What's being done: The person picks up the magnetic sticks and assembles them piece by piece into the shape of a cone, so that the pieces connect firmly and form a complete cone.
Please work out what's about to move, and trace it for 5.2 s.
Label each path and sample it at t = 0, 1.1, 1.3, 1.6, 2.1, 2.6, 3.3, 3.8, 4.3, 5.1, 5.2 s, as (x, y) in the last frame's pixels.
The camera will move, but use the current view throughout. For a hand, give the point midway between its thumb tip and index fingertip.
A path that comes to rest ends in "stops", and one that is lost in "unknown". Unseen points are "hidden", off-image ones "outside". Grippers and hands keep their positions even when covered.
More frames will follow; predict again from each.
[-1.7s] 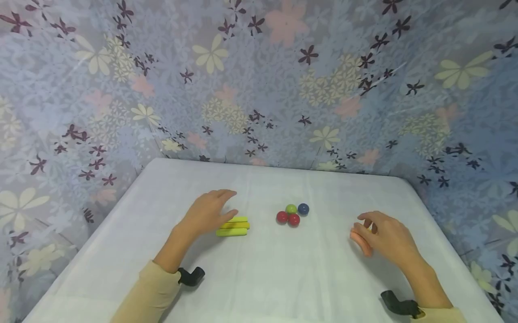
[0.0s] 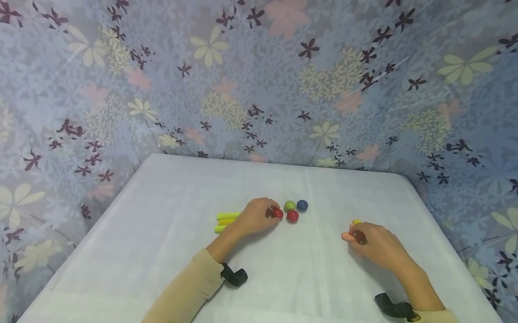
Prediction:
red magnetic ball: (278, 214) (284, 222) (284, 224) (285, 225) (288, 227) (292, 231) (292, 225) (286, 220) (284, 219) (287, 222) (287, 223)
pink curved magnetic stick: (349, 237) (318, 231) (317, 231) (312, 232) (307, 232) (306, 235) (304, 238) (295, 240) (280, 240) stops
left hand: (285, 213) (292, 224) (293, 225) (294, 226) (296, 228) (299, 232) (300, 226) (296, 221) (295, 219) (295, 224) (295, 225)
right hand: (351, 235) (320, 230) (318, 230) (315, 231) (310, 233) (311, 235) (308, 235) (321, 227) (324, 227) stops

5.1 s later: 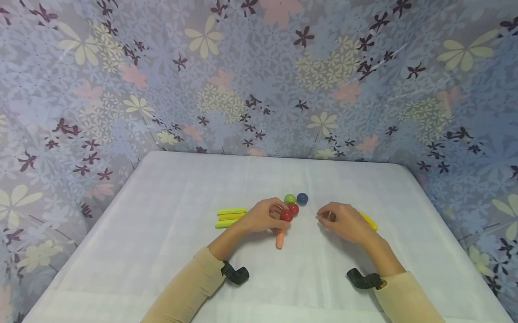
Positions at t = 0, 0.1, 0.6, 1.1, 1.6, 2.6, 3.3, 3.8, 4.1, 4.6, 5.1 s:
pink curved magnetic stick: (364, 225) (364, 225) (364, 225) (364, 225) (362, 225) (343, 217) (333, 216) (316, 221) (312, 222) (306, 223) (305, 223)
right hand: (324, 218) (326, 217) (342, 213) (357, 213) (358, 217) (344, 215) (333, 214) (317, 220) (314, 222) stops

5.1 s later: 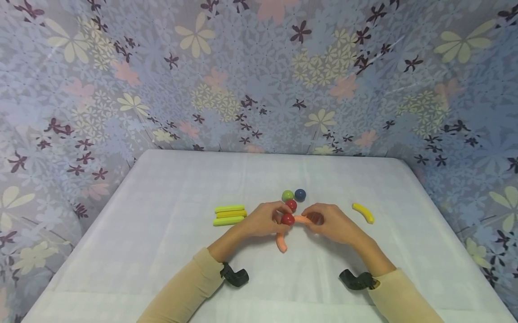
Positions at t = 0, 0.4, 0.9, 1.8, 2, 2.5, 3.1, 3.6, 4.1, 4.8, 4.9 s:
red magnetic ball: (287, 219) (282, 219) (278, 218) hidden hidden hidden (273, 230) stops
red magnetic ball: (291, 205) (291, 205) (291, 205) (291, 205) (291, 205) (292, 205) (299, 210) (301, 212) (300, 212) stops
pink curved magnetic stick: (303, 220) (299, 220) (294, 221) (284, 213) (284, 213) (284, 213) stops
left hand: (296, 221) (299, 221) (296, 221) (290, 214) stops
right hand: (310, 221) (307, 220) (303, 219) (309, 210) (305, 206) (299, 207) (305, 211) (309, 214) (308, 213) (309, 207) (311, 203)

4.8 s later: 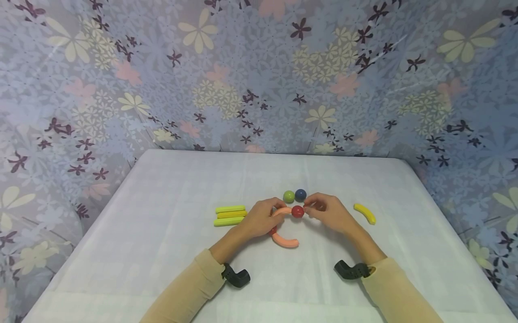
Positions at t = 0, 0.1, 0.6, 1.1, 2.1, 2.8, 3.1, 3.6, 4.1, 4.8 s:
blue magnetic ball: (300, 195) (300, 195) (300, 195) (307, 197) (310, 221) (303, 232) stops
right hand: (310, 206) (313, 202) (307, 193) (313, 196) (317, 222) (311, 232) (310, 233) (322, 219) (360, 200) (366, 209)

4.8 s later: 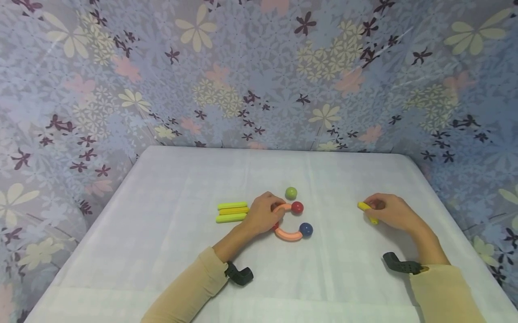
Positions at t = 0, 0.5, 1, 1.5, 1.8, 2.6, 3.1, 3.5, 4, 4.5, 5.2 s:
yellow curved magnetic stick: (368, 211) (348, 212) (328, 209) (321, 211) (319, 215) (313, 215) (313, 215) (312, 218) (310, 218) (309, 220) (305, 221)
left hand: (291, 206) (291, 207) (291, 207) (290, 208) (291, 209) (292, 209) (291, 208) (290, 206) (289, 206) (289, 207) (273, 199)
right hand: (369, 207) (350, 207) (330, 205) (323, 205) (322, 208) (316, 209) (316, 209) (315, 212) (313, 213) (311, 213) (307, 215)

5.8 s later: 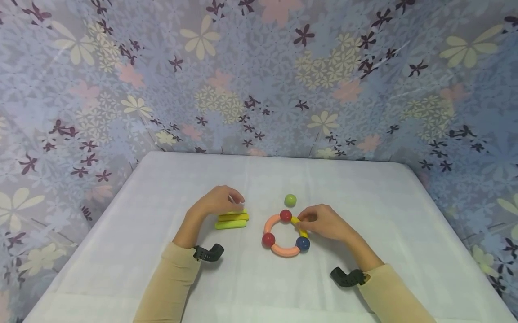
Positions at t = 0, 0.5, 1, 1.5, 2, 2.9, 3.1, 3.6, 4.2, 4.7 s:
red magnetic ball: (268, 240) (269, 241) (270, 242) (269, 242) (268, 243) (266, 243) (266, 244) (264, 235) (263, 230) (264, 230)
pink curved magnetic stick: (285, 252) (286, 252) (287, 252) (286, 252) (284, 254) (283, 254) (282, 254) (279, 249) stops
lime green straight magnetic stick: (236, 212) (236, 212) (240, 201) (251, 195) (266, 197) (281, 202) (282, 203) (287, 201) (290, 200) (294, 202)
left hand: (250, 206) (249, 209) (250, 195) (260, 184) (271, 188) (287, 195) (289, 198) (283, 200) (253, 212) (251, 214)

